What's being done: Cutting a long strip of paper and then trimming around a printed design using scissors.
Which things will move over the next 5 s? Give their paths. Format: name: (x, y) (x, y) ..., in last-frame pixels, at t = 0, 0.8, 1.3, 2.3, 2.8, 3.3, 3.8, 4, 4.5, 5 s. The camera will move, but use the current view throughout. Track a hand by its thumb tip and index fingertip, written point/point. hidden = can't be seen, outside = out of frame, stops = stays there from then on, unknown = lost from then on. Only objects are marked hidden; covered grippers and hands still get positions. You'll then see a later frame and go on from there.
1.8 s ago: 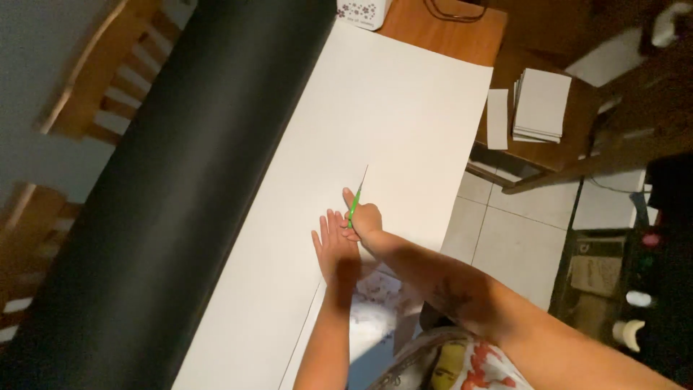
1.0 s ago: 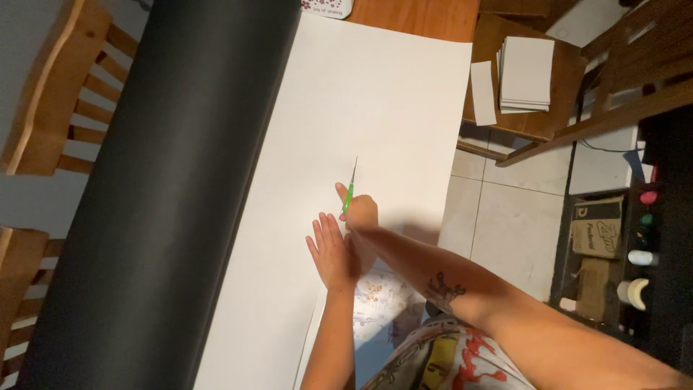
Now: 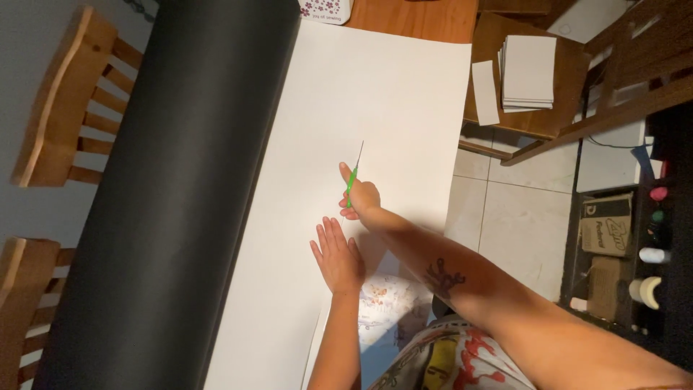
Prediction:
green-handled scissors: (354, 175) (358, 167) (360, 159) (362, 151) (365, 146) (365, 138) (365, 129) (366, 131) (368, 120) (369, 114)
right hand: (342, 165)/(346, 196) (347, 161)/(352, 188) (348, 153)/(353, 180) (351, 145)/(356, 170) (354, 141)/(360, 165) (354, 133)/(358, 160) (354, 120)/(357, 150) (356, 124)/(360, 153) (356, 114)/(361, 144) (357, 106)/(362, 138)

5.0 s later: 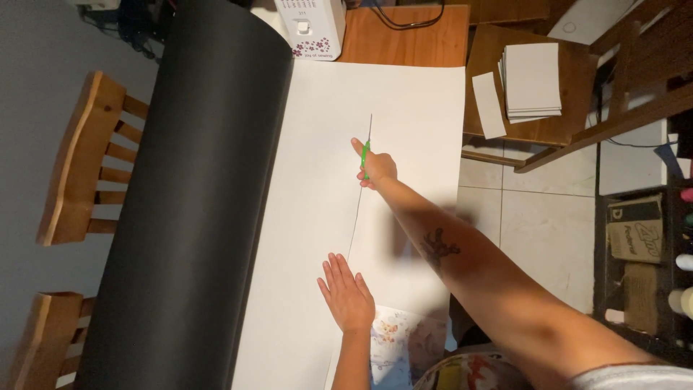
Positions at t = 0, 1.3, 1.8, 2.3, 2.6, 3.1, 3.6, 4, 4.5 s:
green-handled scissors: (366, 147) (370, 131) (371, 125) (373, 125) (372, 117) (373, 111) (373, 110) (375, 108) (376, 102)
right hand: (354, 141)/(362, 170) (358, 124)/(365, 154) (358, 119)/(365, 147) (360, 120)/(369, 145) (360, 111)/(367, 140) (360, 103)/(366, 134) (362, 103)/(370, 130) (363, 103)/(372, 130) (365, 95)/(372, 123)

